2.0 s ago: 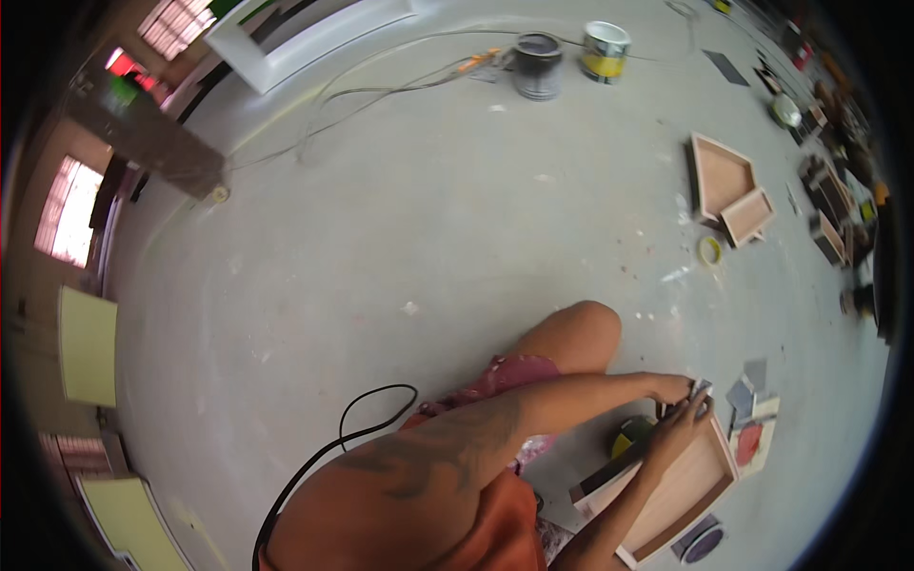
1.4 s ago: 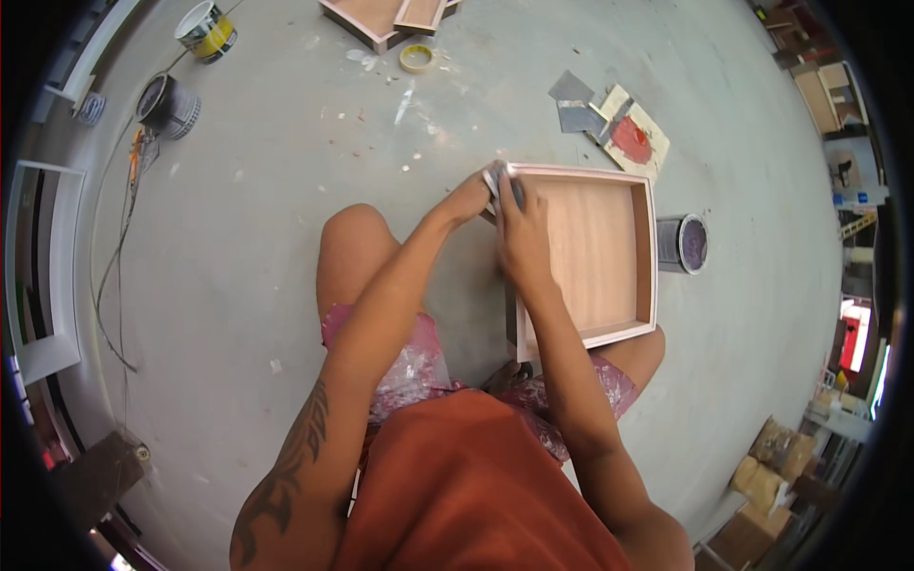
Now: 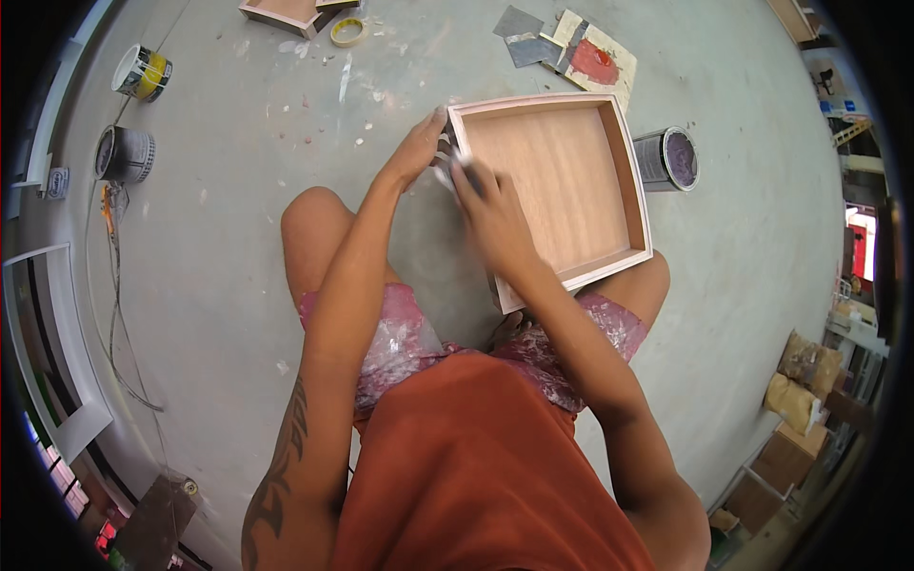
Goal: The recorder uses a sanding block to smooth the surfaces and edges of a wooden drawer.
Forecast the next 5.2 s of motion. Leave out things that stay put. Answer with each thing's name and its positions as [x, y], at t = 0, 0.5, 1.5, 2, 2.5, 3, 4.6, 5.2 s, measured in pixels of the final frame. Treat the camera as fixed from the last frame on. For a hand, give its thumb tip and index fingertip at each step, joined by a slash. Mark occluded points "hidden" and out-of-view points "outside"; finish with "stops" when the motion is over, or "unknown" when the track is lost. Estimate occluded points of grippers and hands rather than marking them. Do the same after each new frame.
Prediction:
dark gray sandpaper block: [457, 170] [452, 137] [572, 266] [579, 264] [564, 227] [489, 180] [451, 166] [451, 163]
left hand: [444, 106]/[462, 122] [441, 101]/[462, 111] [434, 101]/[448, 111] [434, 111]/[436, 107] [422, 164]/[419, 151] [415, 148]/[430, 142] [437, 152]/[465, 154] [434, 146]/[460, 155]
right hand: [461, 202]/[455, 166] [456, 164]/[451, 128] [578, 284]/[573, 258] [582, 274]/[589, 245] [573, 233]/[584, 214] [483, 186]/[485, 178] [447, 172]/[456, 166] [447, 172]/[453, 168]

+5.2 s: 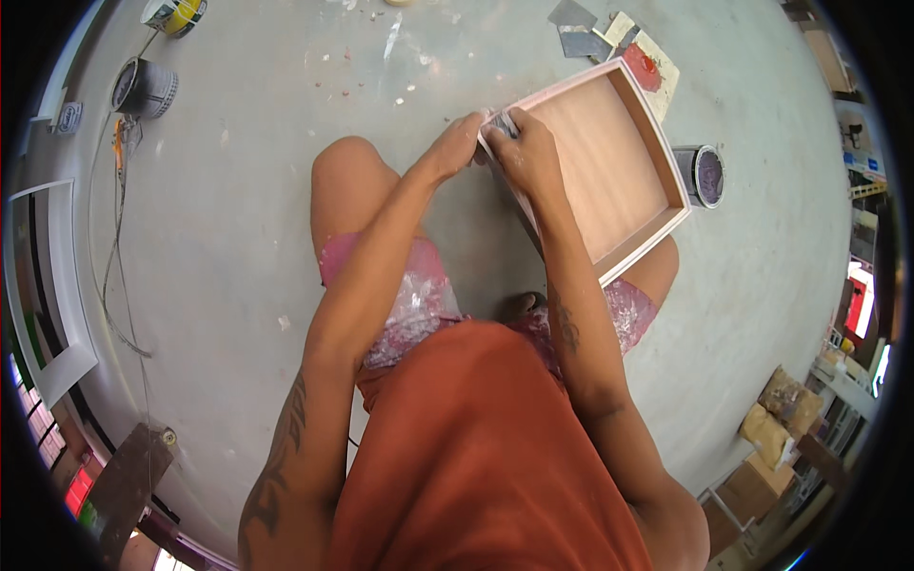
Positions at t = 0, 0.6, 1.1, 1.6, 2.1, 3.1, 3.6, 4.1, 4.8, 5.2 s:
dark gray sandpaper block: [500, 130] [502, 126] [513, 147] [512, 148] [508, 131] [511, 134] [524, 164] [504, 128] [524, 161] [526, 163]
right hand: [496, 137]/[500, 136] [493, 137]/[500, 132] [497, 143]/[510, 142] [503, 149]/[514, 147] [499, 140]/[505, 139] [499, 141]/[504, 143] [509, 158]/[510, 151] [498, 138]/[507, 138] [511, 160]/[518, 158] [515, 163]/[519, 164]

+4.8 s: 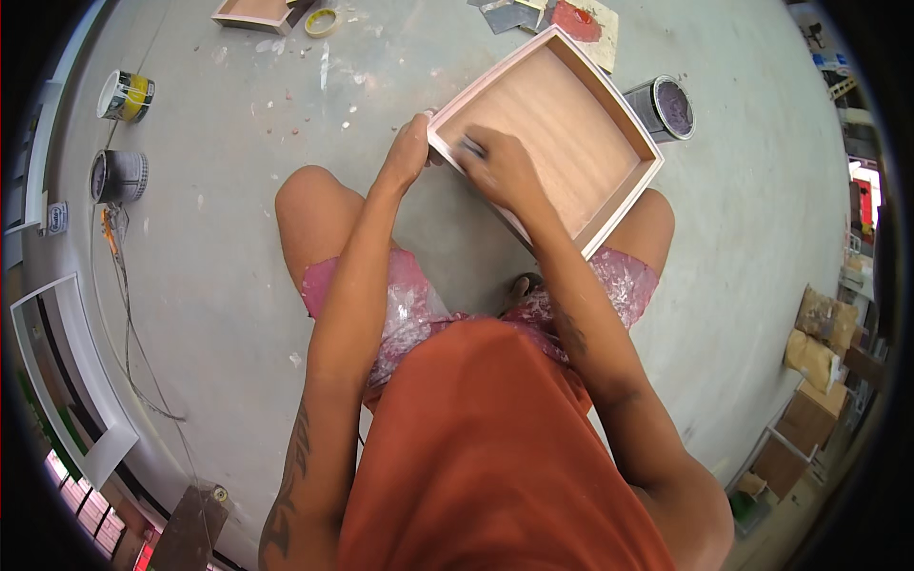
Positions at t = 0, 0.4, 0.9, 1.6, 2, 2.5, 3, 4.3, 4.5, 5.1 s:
large shallow wooden drawer: [548, 140] [549, 140] [551, 139] [546, 147] [545, 147] [500, 134] [502, 142] [518, 145] stops
dark gray sandpaper block: [471, 148] [474, 150] [452, 123] [524, 198] [595, 200] [624, 189] [619, 190] [527, 203] [528, 203] [557, 197]
left hand: [422, 113]/[447, 133] [423, 114]/[447, 135] [427, 111]/[448, 134] [420, 109]/[441, 130] [434, 107]/[422, 103] [427, 45]/[409, 34] [436, 94]/[428, 52] [497, 193]/[496, 162] [506, 195]/[506, 165] [535, 168]/[534, 169]
right hand: [457, 152]/[465, 148] [462, 154]/[468, 153] [447, 136]/[457, 137] [509, 196]/[517, 198] [595, 190]/[591, 169] [638, 178]/[613, 156] [636, 180]/[613, 158] [538, 201]/[538, 174] [529, 208]/[531, 167] [556, 204]/[553, 175]

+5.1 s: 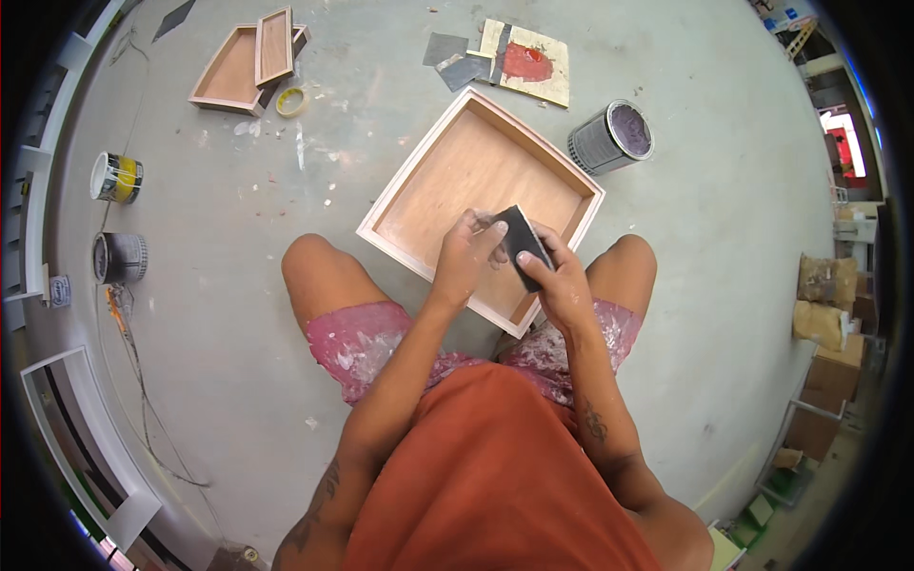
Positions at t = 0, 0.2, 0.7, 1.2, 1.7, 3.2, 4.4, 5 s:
large shallow wooden drawer: [483, 201] [483, 201] [474, 217] [473, 223] stops
dark gray sandpaper block: [524, 246] [555, 193] [497, 128] [481, 119] [491, 135] [487, 126] [471, 102] [473, 111]
left hand: [500, 224]/[500, 224] [511, 196]/[503, 183] [506, 195]/[486, 157] [508, 197]/[477, 163] [513, 203]/[480, 168] [518, 198]/[481, 167] stops
right hand: [523, 253]/[518, 225] [555, 204]/[546, 168] [516, 155]/[495, 124] [494, 143]/[481, 107] [502, 154]/[486, 121] [495, 146]/[479, 115] [491, 138]/[477, 103] [492, 141]/[480, 107]

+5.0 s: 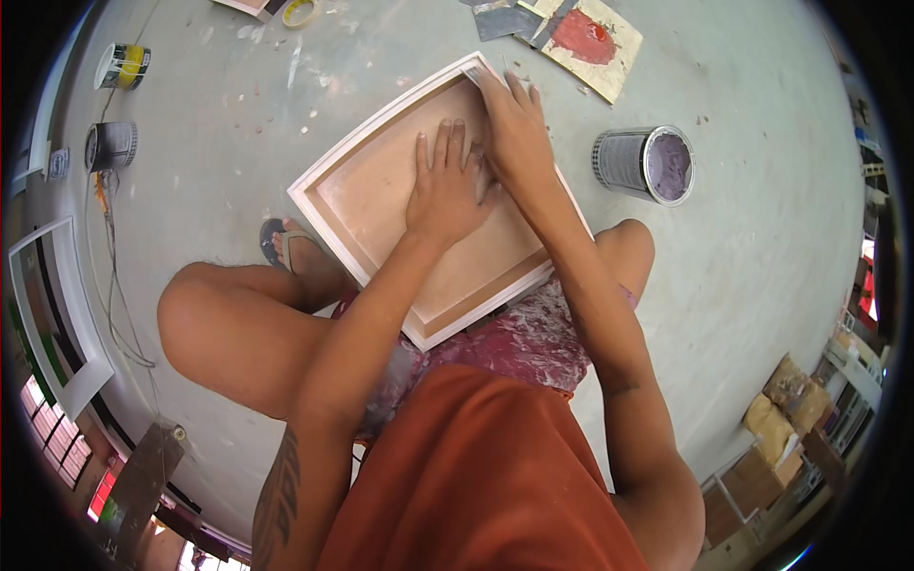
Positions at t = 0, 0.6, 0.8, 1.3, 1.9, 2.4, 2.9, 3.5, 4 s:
dark gray sandpaper block: [477, 79] [482, 85] [486, 78] [498, 106] [500, 109] [489, 74] [506, 109] [487, 86] [480, 79]
right hand: [489, 121]/[486, 77] [491, 123]/[492, 83] [492, 118]/[492, 78] [500, 131]/[497, 90] [503, 134]/[500, 94] [497, 122]/[495, 84] [514, 146]/[512, 100] [496, 123]/[490, 77] [498, 115]/[492, 72]

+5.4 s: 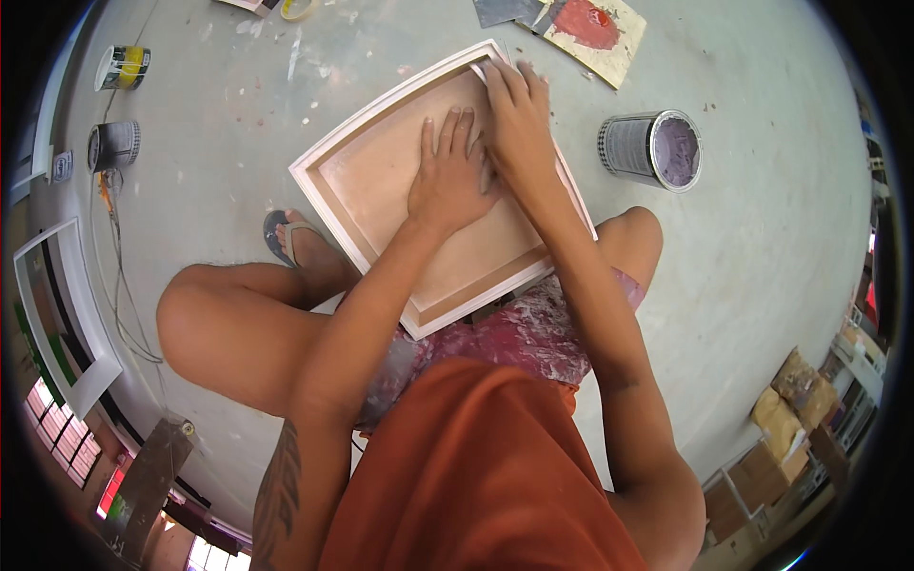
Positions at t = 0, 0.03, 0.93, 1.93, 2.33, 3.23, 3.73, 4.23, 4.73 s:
dark gray sandpaper block: [483, 74] [488, 82] [489, 83] [522, 118] [488, 64] [485, 73] [486, 87] [483, 69] [496, 98]
right hand: [491, 111]/[491, 63] [494, 116]/[494, 68] [489, 111]/[493, 66] [521, 149]/[523, 108] [491, 103]/[493, 60] [488, 107]/[494, 62] [494, 120]/[494, 71] [494, 108]/[496, 65] [501, 124]/[505, 82]

